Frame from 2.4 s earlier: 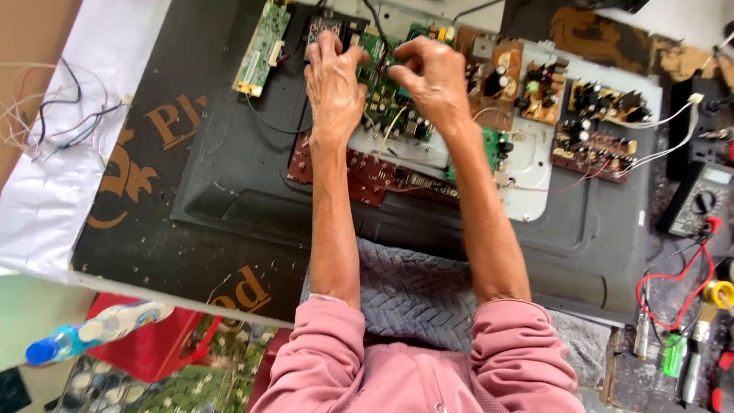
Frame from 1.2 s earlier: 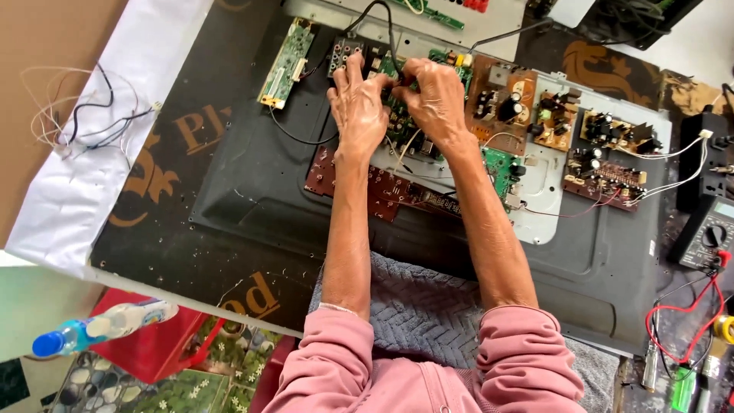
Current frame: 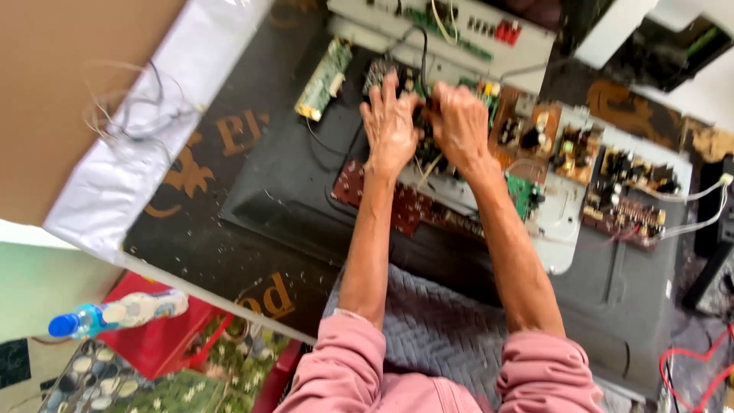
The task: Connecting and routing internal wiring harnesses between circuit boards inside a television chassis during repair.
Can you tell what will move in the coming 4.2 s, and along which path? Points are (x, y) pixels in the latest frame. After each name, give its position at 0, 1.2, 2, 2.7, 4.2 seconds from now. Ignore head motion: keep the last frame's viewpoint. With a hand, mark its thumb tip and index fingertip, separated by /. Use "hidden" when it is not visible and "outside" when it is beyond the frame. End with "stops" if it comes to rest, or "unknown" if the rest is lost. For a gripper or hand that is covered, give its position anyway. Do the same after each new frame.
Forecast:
left hand: (412, 111)/(394, 80) (418, 135)/(418, 111) (422, 129)/(423, 109) (423, 105)/(420, 94) (467, 118)/(427, 126)
right hand: (427, 109)/(439, 108) (430, 112)/(432, 109) (486, 145)/(490, 122) (552, 154)/(552, 140) (586, 165)/(582, 148)

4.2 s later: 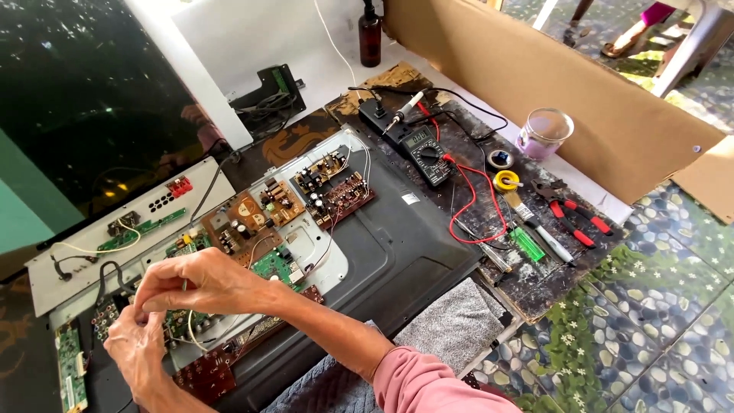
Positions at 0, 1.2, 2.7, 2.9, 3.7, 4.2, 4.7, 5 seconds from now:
black looped cable with connector: (115, 265) (115, 265) (109, 267) (105, 271) (128, 279) (102, 269) stops
left hand: (161, 293)/(157, 318) (153, 311)/(160, 306) (160, 307)/(156, 306) (165, 310)/(158, 310) (145, 312)/(145, 308) (156, 304)/(149, 307) (163, 304)/(157, 307) (165, 307)/(158, 308)
right hand: (150, 307)/(137, 303) (134, 320)/(135, 320) (166, 312)/(163, 311) (173, 300)/(167, 299) (172, 292)/(157, 301) (171, 292)/(159, 298) (171, 296)/(163, 300) (171, 298)/(164, 302)

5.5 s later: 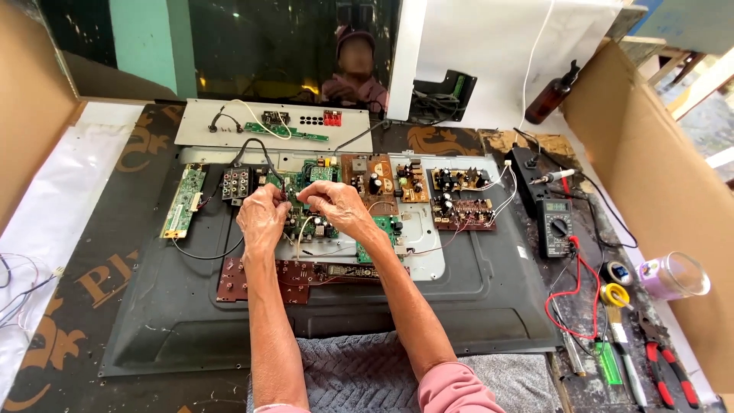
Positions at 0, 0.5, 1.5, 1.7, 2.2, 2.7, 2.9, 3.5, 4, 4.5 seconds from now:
black looped cable with connector: (259, 142) (255, 143) (270, 176) (271, 177) (272, 179) (275, 182) hidden hidden hidden (274, 179)
left hand: (287, 204)/(282, 200) (288, 207)/(279, 206) (277, 195)/(276, 195) (278, 195)/(277, 195) (281, 194)/(278, 196) stops
right hand: (308, 196)/(300, 198) (301, 187)/(293, 183) (308, 190)/(304, 191) (306, 192)/(300, 192) (304, 198)/(295, 195) (313, 186)/(309, 186) (322, 182)/(318, 182) (315, 199)/(315, 194) stops

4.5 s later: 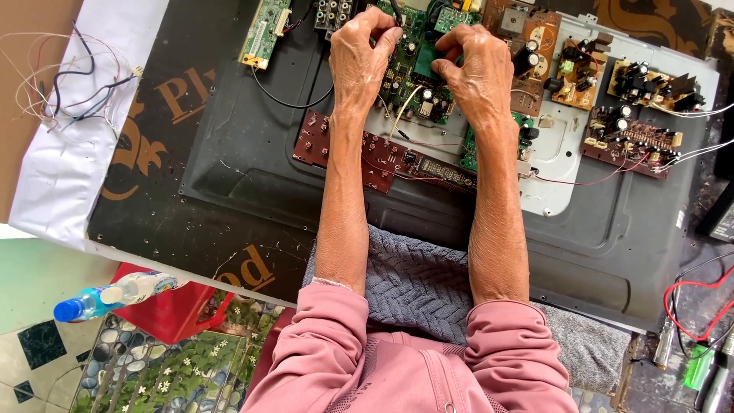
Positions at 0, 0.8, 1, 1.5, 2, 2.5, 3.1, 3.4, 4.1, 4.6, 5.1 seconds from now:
black looped cable with connector: (395, 7) (393, 3) (393, 4) outside outside outside outside outside outside (401, 7) hidden
right hand: (434, 62)/(439, 47) (440, 57)/(440, 43) (438, 55)/(438, 46) (426, 68)/(436, 50) (428, 71)/(431, 48) (433, 76)/(434, 50) (434, 76)/(437, 51) (441, 69)/(442, 52) (469, 57)/(472, 50) (481, 31)/(464, 23) (477, 31)/(463, 27)

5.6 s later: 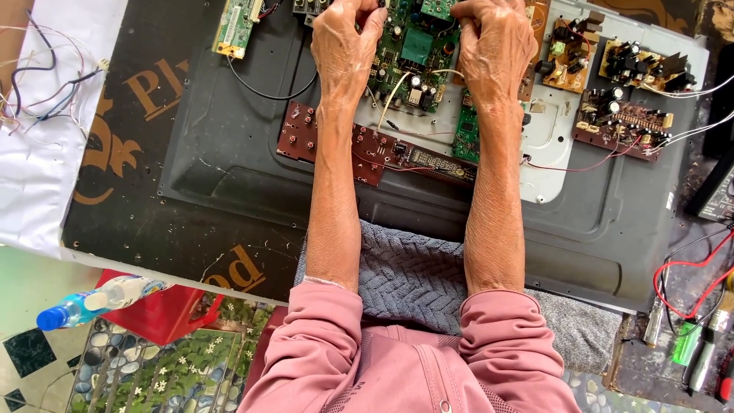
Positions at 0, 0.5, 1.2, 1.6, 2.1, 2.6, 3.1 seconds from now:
left hand: (381, 9)/(375, 16) (383, 9)/(374, 17) outside/(372, 3) outside outside outside outside
right hand: (468, 16)/(455, 9) (467, 18)/(453, 8) (462, 12)/(452, 6) (462, 10)/(451, 4) (461, 6)/(450, 1) (470, 2)/outside (468, 8)/outside

